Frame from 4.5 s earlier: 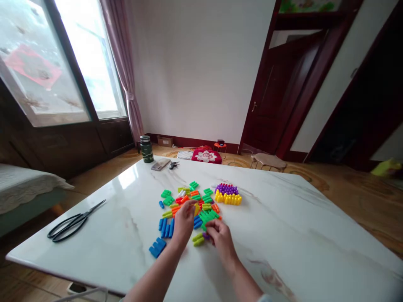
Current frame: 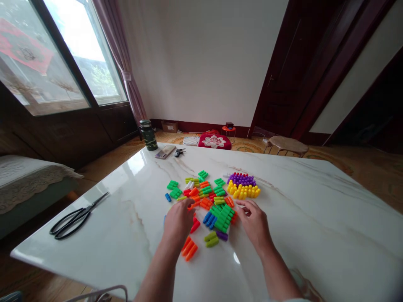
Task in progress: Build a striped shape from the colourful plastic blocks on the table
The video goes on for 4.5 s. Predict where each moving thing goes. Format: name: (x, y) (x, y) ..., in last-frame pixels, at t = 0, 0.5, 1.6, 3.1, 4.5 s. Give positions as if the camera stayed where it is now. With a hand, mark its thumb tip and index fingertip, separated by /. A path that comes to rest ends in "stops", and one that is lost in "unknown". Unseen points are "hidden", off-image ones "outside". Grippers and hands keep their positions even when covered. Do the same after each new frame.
lime two-peg block: (212, 239) (212, 239) (210, 227) (202, 215) hidden
left hand: (192, 212)/(196, 205) (197, 254)/(198, 233) (205, 229)/(208, 226) (198, 217)/(200, 211) (194, 207)/(197, 196)
right hand: (239, 207)/(236, 204) (234, 217)/(231, 213) (223, 235)/(224, 208) (228, 228)/(225, 208) (221, 228)/(219, 211)

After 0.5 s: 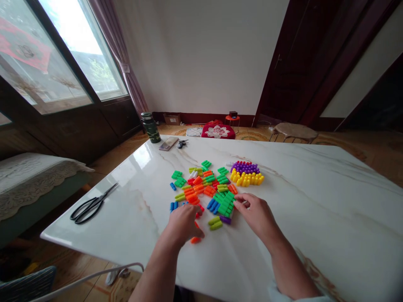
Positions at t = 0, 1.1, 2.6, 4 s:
lime two-peg block: (215, 223) (214, 212) (206, 201) hidden
left hand: (202, 235)/(203, 217) (209, 213)/(212, 211) (203, 203)/(204, 198) (198, 193)/(200, 184)
right hand: (237, 202)/(234, 199) (226, 219)/(228, 195) (231, 213)/(228, 195) (225, 213)/(222, 198)

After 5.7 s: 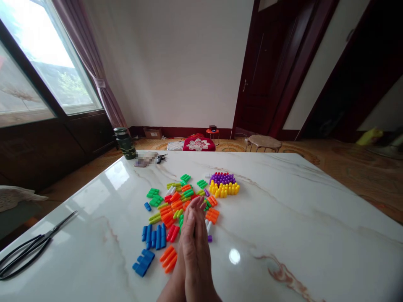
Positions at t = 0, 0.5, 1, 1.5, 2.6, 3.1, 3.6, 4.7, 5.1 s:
green three-peg block: hidden hidden hidden (189, 223) (189, 223) (187, 222) (187, 221) (202, 209) (218, 199)
green three-peg block: hidden hidden (199, 222) (223, 214) (208, 211) (200, 211) (195, 207) stops
white three-peg block: (208, 226) (208, 226) (208, 226) (208, 226) (208, 226) (208, 226) (208, 226) (208, 226) (195, 228)

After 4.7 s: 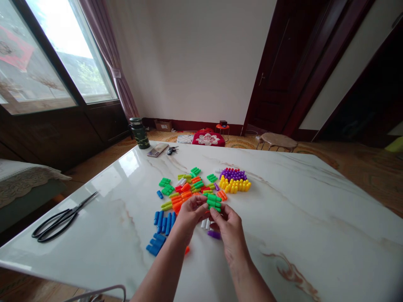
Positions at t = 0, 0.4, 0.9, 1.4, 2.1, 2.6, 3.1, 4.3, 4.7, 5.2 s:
green three-peg block: (214, 201) (229, 194) (218, 193) (237, 199) (229, 194) (225, 191) stops
purple single block: (214, 234) (217, 236) hidden hidden hidden hidden hidden (214, 242) stops
orange three-peg block: (209, 208) (209, 208) (209, 208) (209, 208) (209, 208) (209, 208) (209, 208) (202, 209) (195, 199) (194, 198)
left hand: (211, 203)/(205, 200) (227, 248)/(230, 243) (233, 274)/(237, 259) (231, 263)/(235, 248) (229, 256)/(233, 244) (230, 258)/(233, 244) (228, 258)/(233, 245) (200, 212)/(205, 204) (190, 206)/(194, 200) (193, 208)/(196, 204)
right hand: (210, 206)/(211, 205) (227, 194)/(227, 198) (219, 194)/(220, 197) (238, 201)/(236, 197) (231, 196)/(232, 192) (232, 199)/(230, 198) (229, 200)/(227, 196) (231, 204)/(228, 203) (222, 207)/(219, 206) (202, 184)/(198, 177)

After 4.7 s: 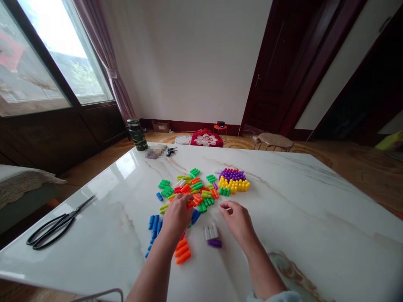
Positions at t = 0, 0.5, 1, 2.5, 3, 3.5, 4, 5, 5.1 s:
green two-peg block: hidden hidden (200, 187) (231, 197) (237, 202) (235, 195) stops
orange three-peg block: (196, 200) (195, 199) (193, 201) (197, 204) (199, 208) (208, 213) (217, 219) (207, 207) (208, 208)
left hand: (191, 207)/(195, 201) (194, 210)/(197, 205) (188, 204)/(188, 192) (198, 207)/(203, 199) (198, 212)/(204, 203) (206, 217)/(213, 208) (214, 224)/(223, 216) (207, 213)/(208, 200) (202, 211)/(204, 200)
right hand: (223, 208)/(220, 207) (202, 185)/(197, 177) (199, 190)/(193, 187) (231, 199)/(231, 196) (239, 204)/(237, 200) (237, 202)/(235, 204) (232, 202)/(231, 198) (208, 208)/(208, 207) (209, 208)/(209, 209)

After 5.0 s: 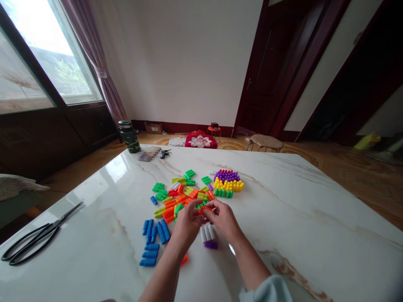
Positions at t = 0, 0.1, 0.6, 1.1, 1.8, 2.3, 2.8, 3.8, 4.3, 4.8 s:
green three-peg block: (190, 174) (190, 174) (190, 174) (190, 174) (189, 179) (200, 207) (215, 201) (213, 203) (246, 199) (238, 193)
green block: hidden hidden (190, 182) (190, 182) (186, 183) (193, 208) (214, 224) (199, 211) (195, 210) (194, 209)
orange three-peg block: (203, 210) (204, 211) (203, 216) (208, 218) stops
left hand: (203, 216)/(204, 203) (198, 213)/(200, 202) (194, 208)/(197, 202) (192, 205)/(196, 200) (193, 205)/(196, 200) (191, 194)/(203, 194) (204, 205)/(213, 206) (215, 207)/(214, 205) (211, 205)/(208, 202) (209, 206)/(207, 203)
right hand: (204, 210)/(203, 209) (205, 210)/(205, 211) (206, 212)/(204, 211) (199, 186)/(195, 179) (191, 185)/(186, 178) (200, 212)/(195, 195) (211, 204)/(215, 192) (216, 209)/(217, 207) (250, 201)/(248, 196) (242, 198)/(241, 191)

